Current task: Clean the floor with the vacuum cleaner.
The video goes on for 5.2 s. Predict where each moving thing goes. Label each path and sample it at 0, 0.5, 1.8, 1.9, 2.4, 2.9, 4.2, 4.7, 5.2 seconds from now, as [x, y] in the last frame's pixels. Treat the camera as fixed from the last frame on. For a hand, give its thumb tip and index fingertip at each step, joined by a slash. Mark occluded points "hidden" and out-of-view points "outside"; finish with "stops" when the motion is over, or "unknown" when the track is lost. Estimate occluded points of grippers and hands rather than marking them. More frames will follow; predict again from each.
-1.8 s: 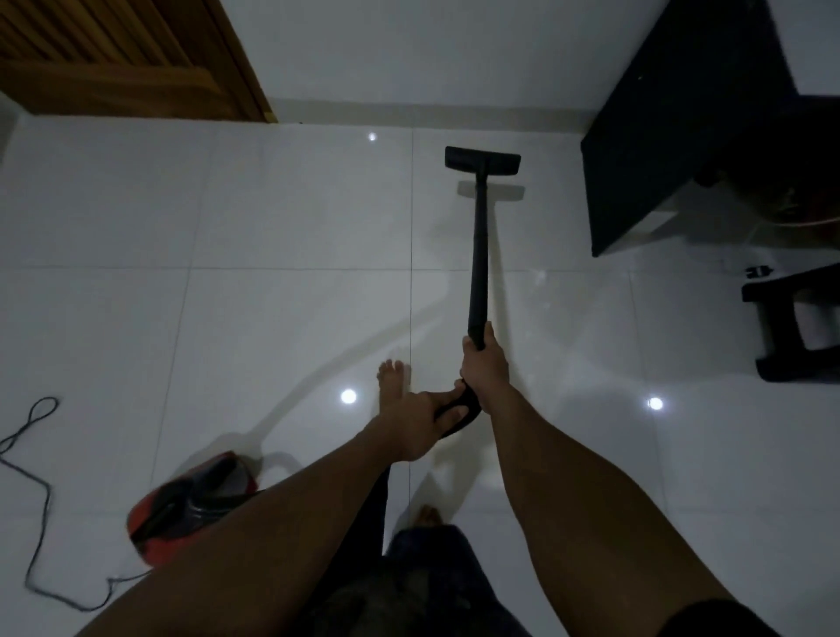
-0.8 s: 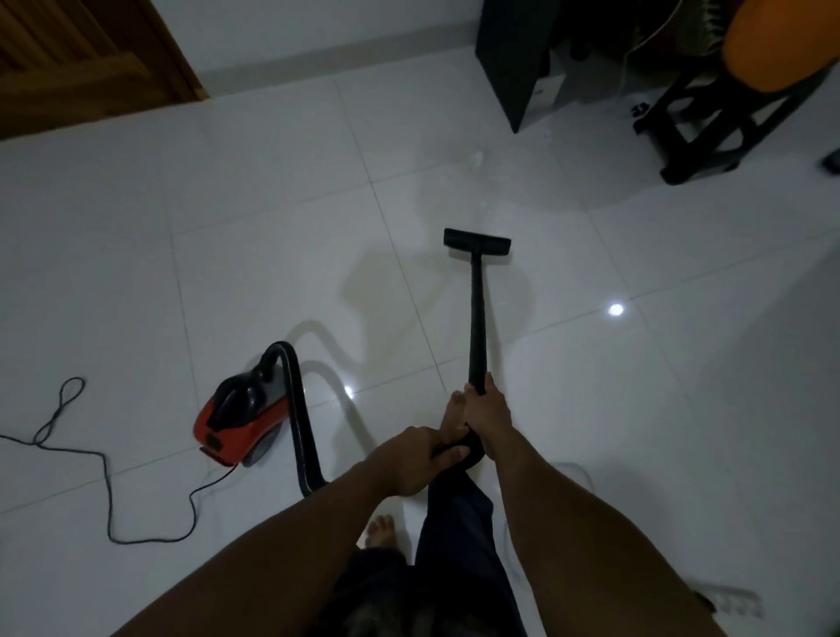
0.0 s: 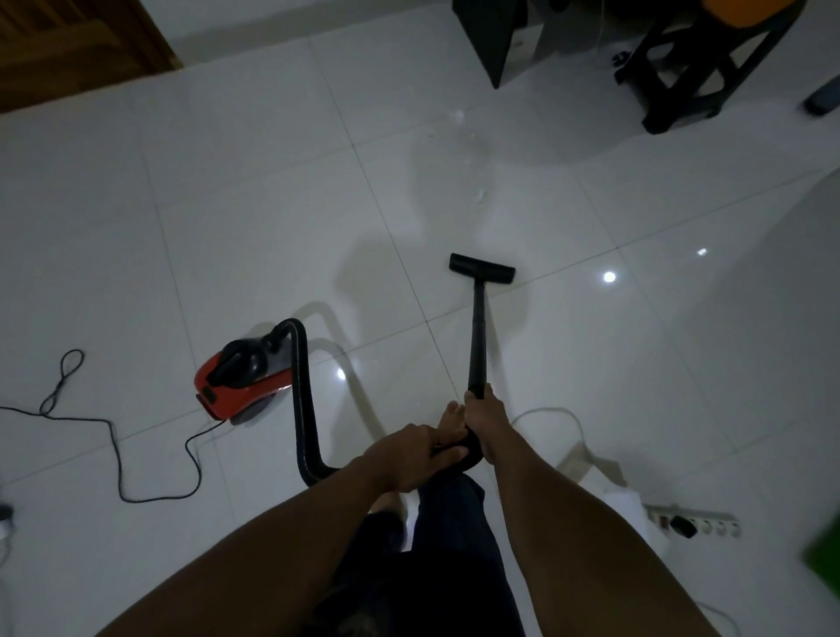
black vacuum wand with hose and floor head: [478, 352] [528, 276] [468, 73] [459, 59] outside outside outside [476, 37] [539, 138]
left hand: [462, 444]/[469, 431] [542, 357]/[532, 347] [503, 88]/[496, 110] [494, 68]/[487, 95] [457, 13]/[442, 27] outside outside [496, 79]/[488, 96] [565, 201]/[554, 206]
right hand: [468, 393]/[479, 384] [518, 326]/[529, 319] [474, 127]/[484, 124] [465, 111]/[476, 110] [440, 47]/[451, 50] outside [444, 5]/[456, 6] [479, 91]/[490, 89] [535, 192]/[545, 186]

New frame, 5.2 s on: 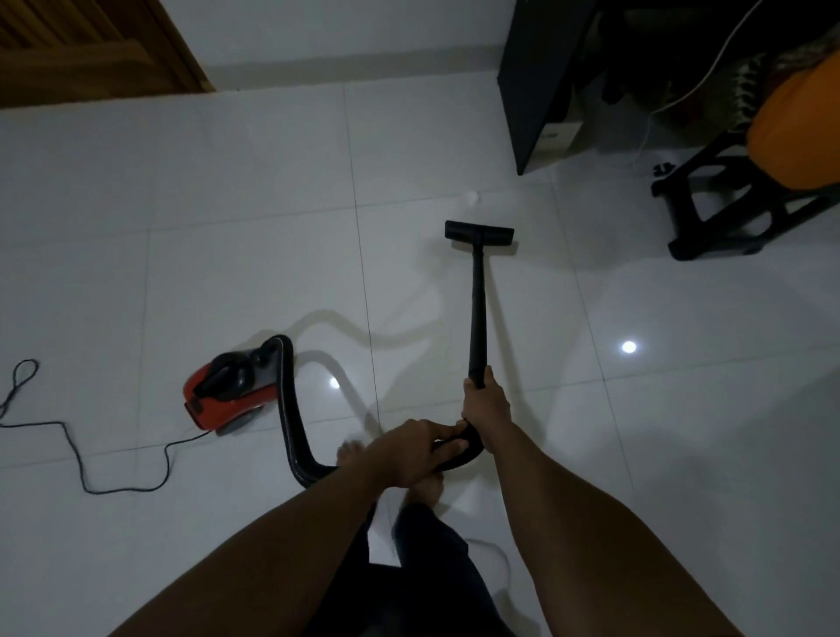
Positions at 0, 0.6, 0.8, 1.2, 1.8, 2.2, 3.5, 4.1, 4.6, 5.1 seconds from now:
black vacuum wand with hose and floor head: [478, 328] [455, 505] [445, 531] [449, 519] [539, 387] [555, 299] [501, 78] [497, 22] [495, 17] [476, 6]
left hand: [463, 443]/[463, 425] outside/[415, 610] outside outside/[409, 630] [551, 502]/[543, 487] [588, 381]/[576, 377] [512, 110]/[507, 130] [508, 52]/[506, 69] [504, 49]/[501, 64] [488, 49]/[485, 66]
right hand: [466, 378]/[487, 365] [436, 538]/[460, 521] [427, 559]/[446, 541] [430, 548]/[444, 533] [528, 435]/[539, 423] [550, 347]/[560, 336] [499, 126]/[512, 127] [499, 65]/[509, 68] [495, 57]/[506, 60] [477, 58]/[490, 57]

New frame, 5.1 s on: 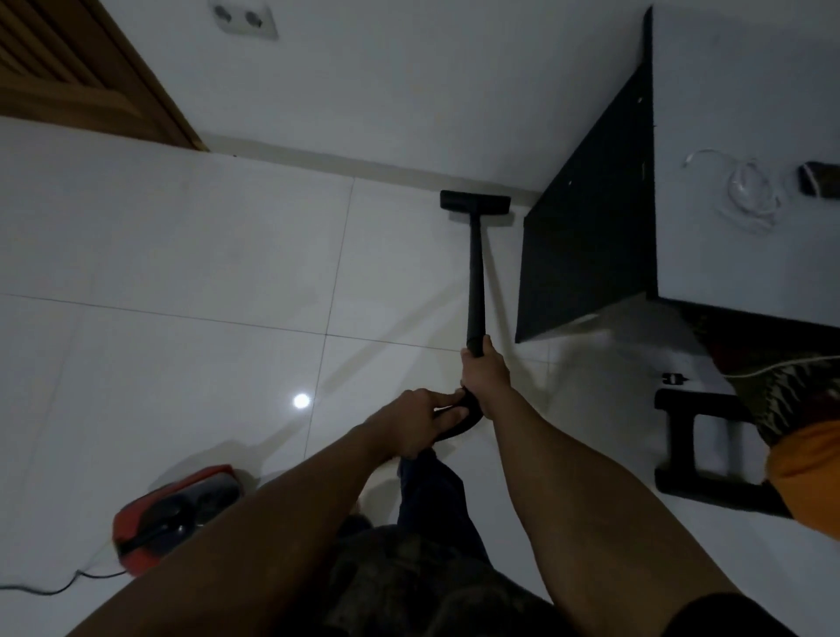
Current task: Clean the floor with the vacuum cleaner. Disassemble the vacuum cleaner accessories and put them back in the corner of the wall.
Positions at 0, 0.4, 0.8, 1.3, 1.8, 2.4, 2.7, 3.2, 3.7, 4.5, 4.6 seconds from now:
black vacuum wand with hose and floor head: [476, 296] [410, 395] [300, 590] outside outside outside outside outside [84, 498] [131, 479] [128, 480]
left hand: [463, 405]/[462, 393] [377, 562]/[392, 512] outside outside outside outside outside outside [34, 555]/[26, 532] [130, 538]/[116, 531] [127, 539]/[120, 530]
right hand: [464, 349]/[485, 334] [404, 445]/[434, 408] [327, 578]/[315, 567] outside outside outside outside outside [93, 507]/[115, 491] [126, 505]/[138, 485] [124, 505]/[134, 485]

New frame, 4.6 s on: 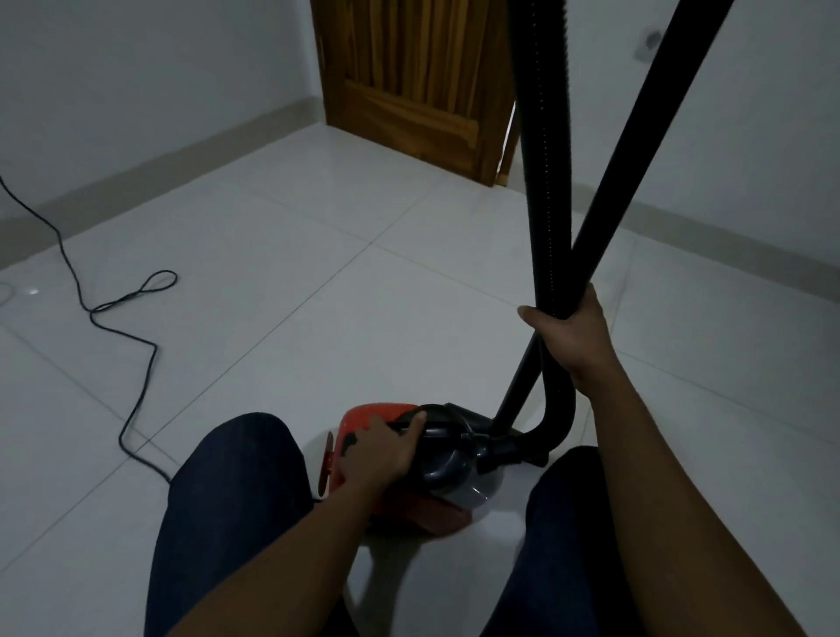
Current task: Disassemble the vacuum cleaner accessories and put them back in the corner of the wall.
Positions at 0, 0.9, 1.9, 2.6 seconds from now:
black vacuum wand with hose and floor head: [588, 247] [587, 249] outside outside
red and black vacuum cleaner canister: [413, 466] [415, 466] [434, 379] outside
left hand: [423, 408]/[373, 419] [464, 430]/[440, 420] [527, 265]/[484, 312] outside
right hand: [521, 307]/[554, 281] [524, 300]/[555, 276] [614, 6]/outside outside

